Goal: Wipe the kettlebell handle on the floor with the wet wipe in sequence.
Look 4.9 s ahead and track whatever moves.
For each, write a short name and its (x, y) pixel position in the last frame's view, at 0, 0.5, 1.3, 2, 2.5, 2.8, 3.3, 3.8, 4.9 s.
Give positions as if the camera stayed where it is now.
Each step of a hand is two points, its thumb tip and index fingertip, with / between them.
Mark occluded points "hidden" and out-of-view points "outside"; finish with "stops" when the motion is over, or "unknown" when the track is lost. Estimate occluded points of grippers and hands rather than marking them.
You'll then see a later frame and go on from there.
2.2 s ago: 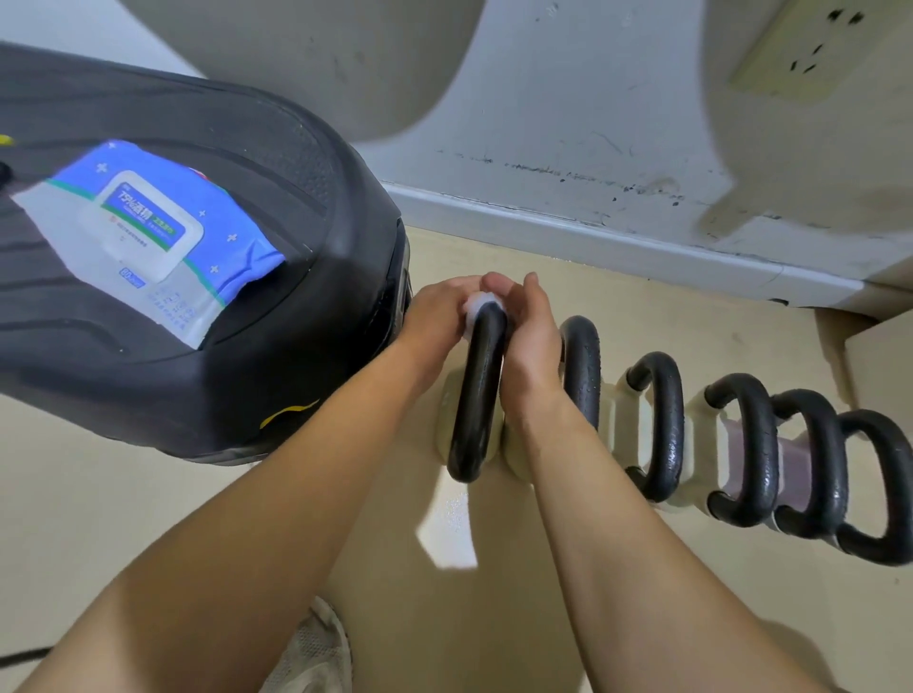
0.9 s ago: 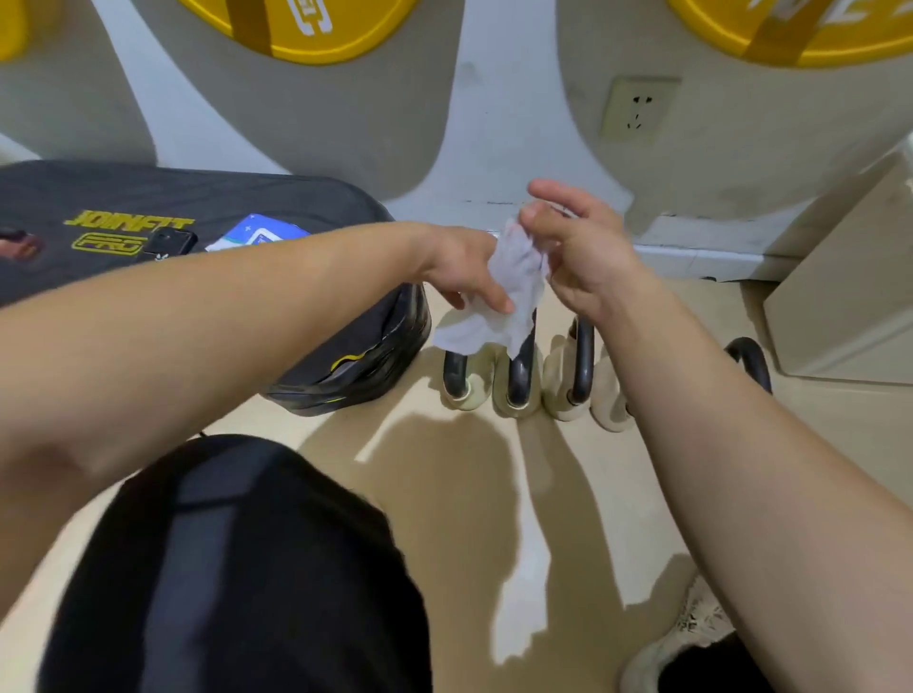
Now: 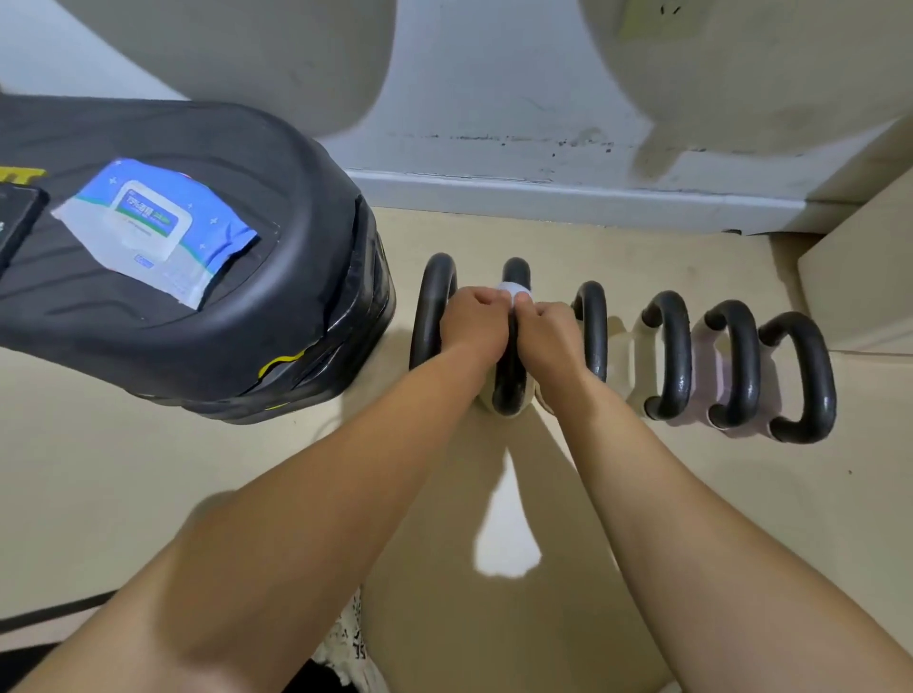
white wet wipe: (512, 291) (515, 306) (511, 374) (510, 388) (509, 397) (511, 392) (511, 386) (515, 293) (522, 261)
left hand: (507, 297)/(519, 308) (511, 310)/(502, 315) (505, 400)/(496, 393) (497, 407)/(490, 405) (499, 407)/(495, 391) (504, 402)/(498, 384) (499, 394)/(498, 389) (501, 280)/(511, 319) (512, 276)/(532, 264)
right hand: (522, 297)/(505, 333) (526, 319)/(508, 359) (521, 399)/(503, 397) (514, 414)/(502, 394) (513, 409)/(508, 394) (510, 403)/(509, 408) (517, 403)/(511, 416) (528, 278)/(502, 309) (524, 290)/(515, 259)

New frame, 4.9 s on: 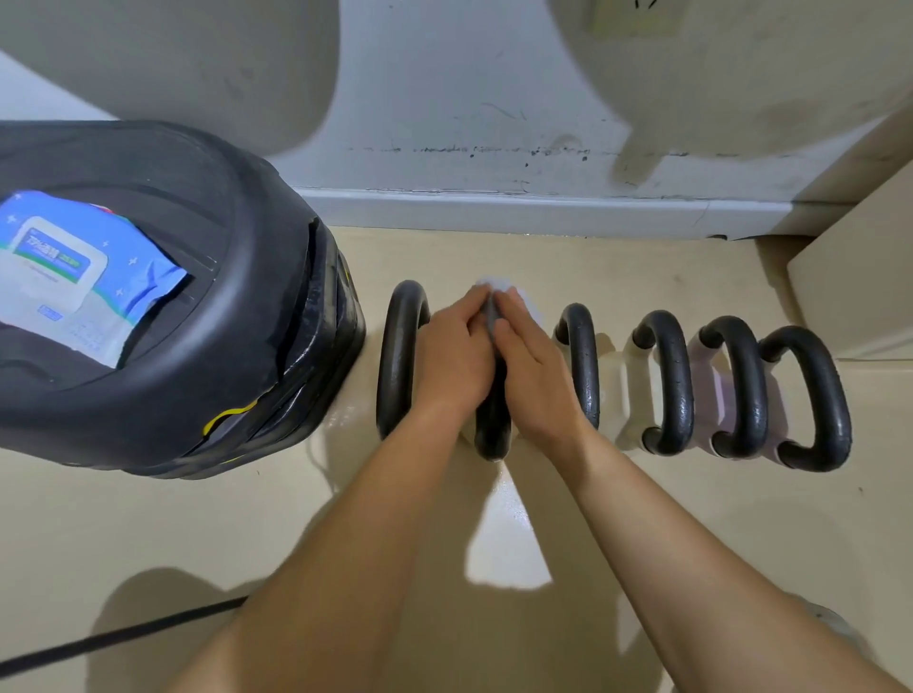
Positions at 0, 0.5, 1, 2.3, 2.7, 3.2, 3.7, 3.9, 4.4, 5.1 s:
white wet wipe: (498, 289) (495, 286) (506, 293) (488, 290) (506, 294) (494, 285) (487, 291) (508, 292) (489, 358) (494, 392)
left hand: (487, 306)/(509, 290) (495, 280)/(518, 286) (496, 290)/(533, 290) (468, 289)/(486, 317) (499, 257)/(521, 292) (474, 265)/(502, 301) (468, 308)/(477, 303) (518, 290)/(516, 274) (458, 375)/(470, 381) (489, 404)/(495, 394)
right hand: (501, 322)/(490, 285) (530, 266)/(472, 283) (504, 282)/(468, 303) (514, 264)/(485, 281) (525, 277)/(467, 296) (527, 300)/(486, 321) (530, 343)/(492, 375) (526, 373)/(505, 397) (501, 375)/(475, 368) (506, 418)/(479, 420)

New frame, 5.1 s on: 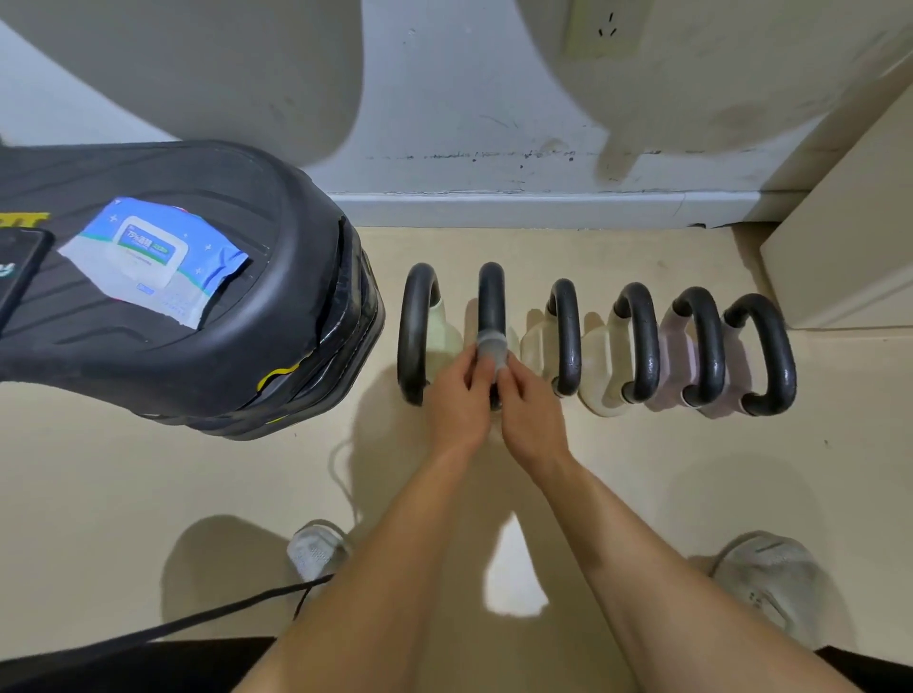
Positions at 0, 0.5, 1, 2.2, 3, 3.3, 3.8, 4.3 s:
white wet wipe: (492, 347) (574, 362) (577, 325) (567, 373) (571, 375) (572, 349) (573, 305) (566, 302)
left hand: (488, 356)/(494, 351) (555, 371)/(547, 367) (556, 336)/(570, 351) (559, 392)/(565, 378) (561, 388)/(566, 396) (566, 362)/(563, 362) (557, 310)/(568, 330) (563, 303)/(539, 300)
right hand: (503, 366)/(481, 371) (598, 375)/(602, 362) (581, 345)/(566, 369) (574, 391)/(558, 380) (575, 391)/(551, 402) (591, 382)/(580, 355) (564, 302)/(541, 323) (580, 322)/(576, 320)

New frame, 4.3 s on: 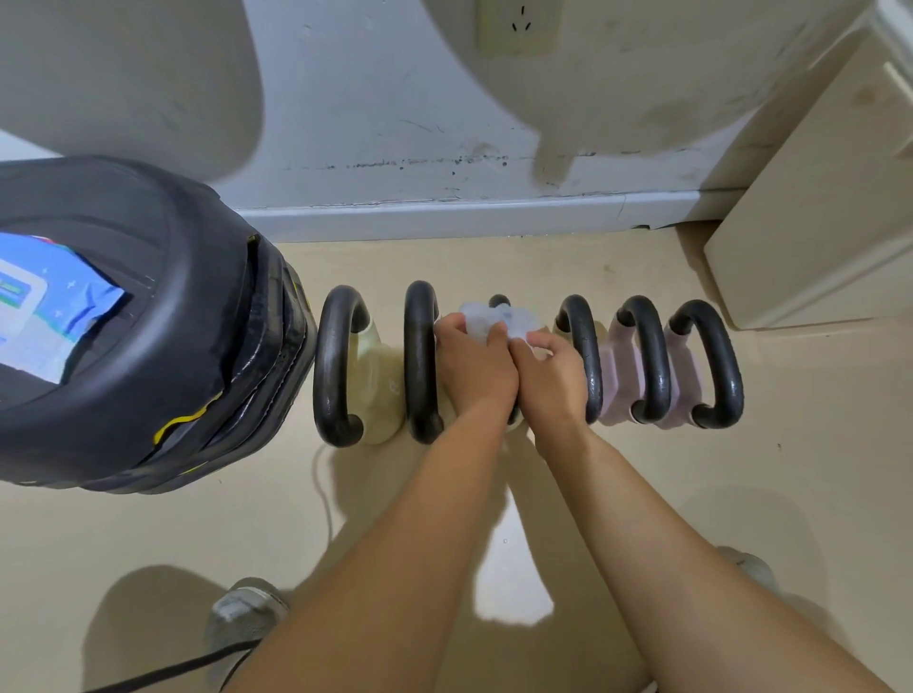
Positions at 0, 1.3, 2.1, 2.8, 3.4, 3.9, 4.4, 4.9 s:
white wet wipe: (499, 321) (500, 306) (502, 296) (508, 308) (506, 289) (499, 296) (497, 337) (510, 419)
left hand: (497, 323)/(472, 320) (486, 309)/(502, 329) (487, 304)/(497, 293) (493, 298)/(500, 293) (492, 285)/(510, 284) (486, 260)/(514, 292) (500, 349)/(511, 332) (501, 450)/(501, 444)
right hand: (515, 343)/(511, 340) (538, 303)/(489, 325) (542, 313)/(511, 301) (520, 317)/(497, 311) (503, 305)/(486, 311) (506, 288)/(477, 307) (511, 344)/(490, 322) (525, 451)/(515, 446)

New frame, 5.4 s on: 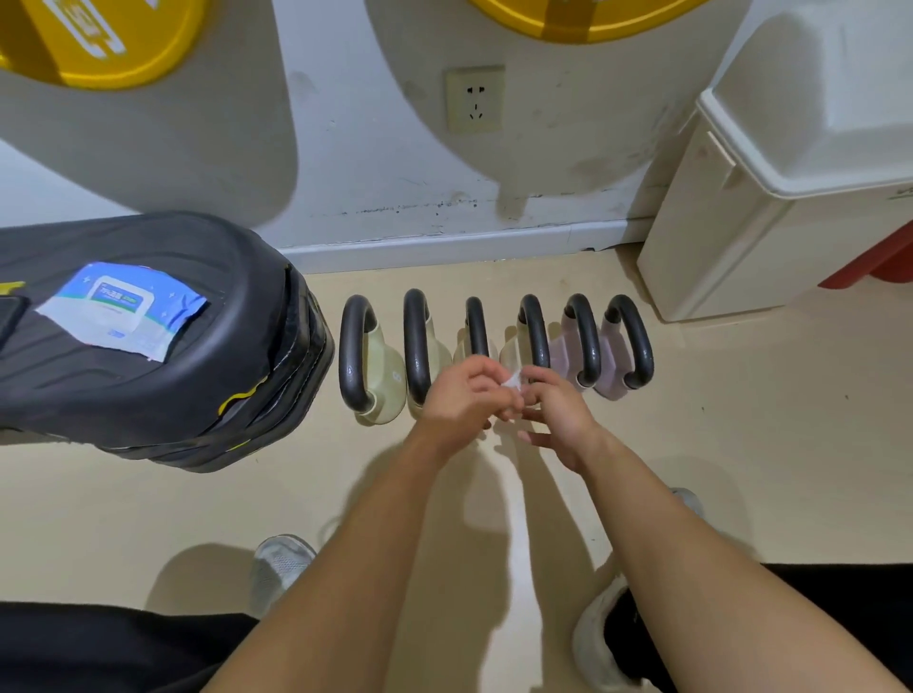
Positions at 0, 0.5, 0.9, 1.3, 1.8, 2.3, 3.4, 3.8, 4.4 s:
white wet wipe: (514, 383) (552, 343) (546, 341) (537, 341) (538, 343) (530, 341) (541, 361) (535, 382) (535, 355)
left hand: (511, 397)/(508, 386) (496, 312)/(506, 314) (520, 344)/(521, 333) (523, 349)/(531, 346) (522, 349)/(527, 345) (523, 344)/(517, 334) (536, 366)/(534, 367) (536, 390)/(525, 387) (523, 358)/(525, 347)
right hand: (524, 406)/(513, 373) (570, 356)/(561, 358) (576, 337)/(567, 355) (552, 329)/(525, 346) (551, 332)/(531, 343) (550, 338)/(544, 336) (551, 369)/(554, 364) (549, 390)/(546, 374) (551, 360)/(549, 351)

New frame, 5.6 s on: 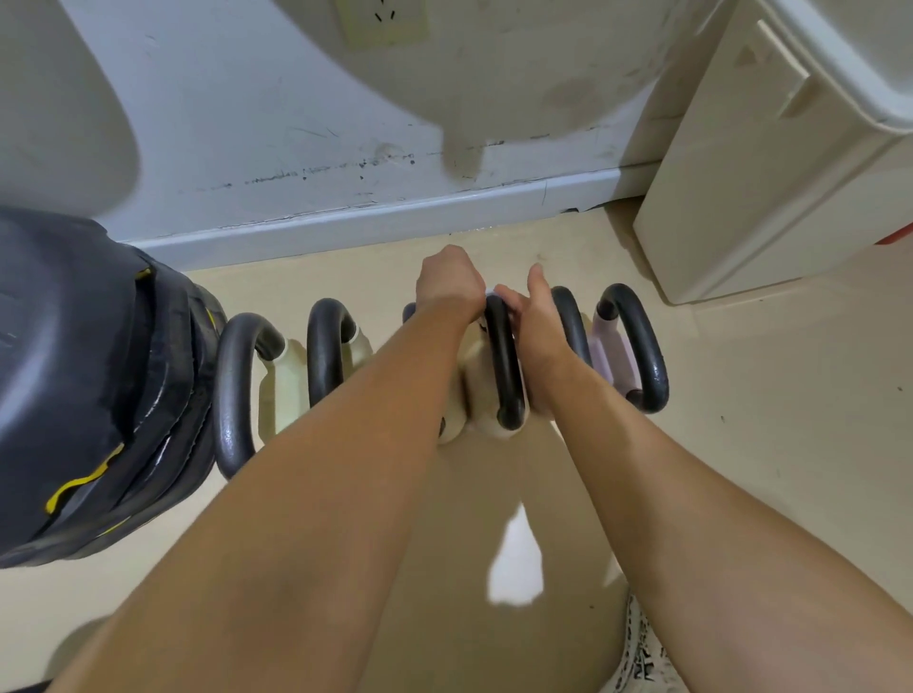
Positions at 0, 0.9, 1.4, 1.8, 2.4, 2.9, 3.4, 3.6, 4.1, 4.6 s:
white wet wipe: (485, 310) (496, 304) (495, 315) (505, 379) (514, 428) (568, 402) (641, 368) (649, 343) (601, 340) hidden
left hand: (458, 294)/(470, 290) (491, 307)/(501, 308) (498, 315)/(505, 311) (504, 395)/(524, 399) (499, 447)/(507, 442) (536, 386)/(546, 374) (573, 338)/(573, 325) (583, 335)/(592, 323) (559, 328)/(590, 344) (553, 319)/(599, 335)
right hand: (529, 263)/(474, 308) (514, 279)/(482, 320) (505, 305)/(463, 327) (523, 412)/(490, 389) (550, 450)/(545, 408) (542, 450)/(524, 444) (680, 388)/(665, 363) (691, 351)/(688, 316) (593, 361)/(572, 365) (606, 315)/(557, 336)

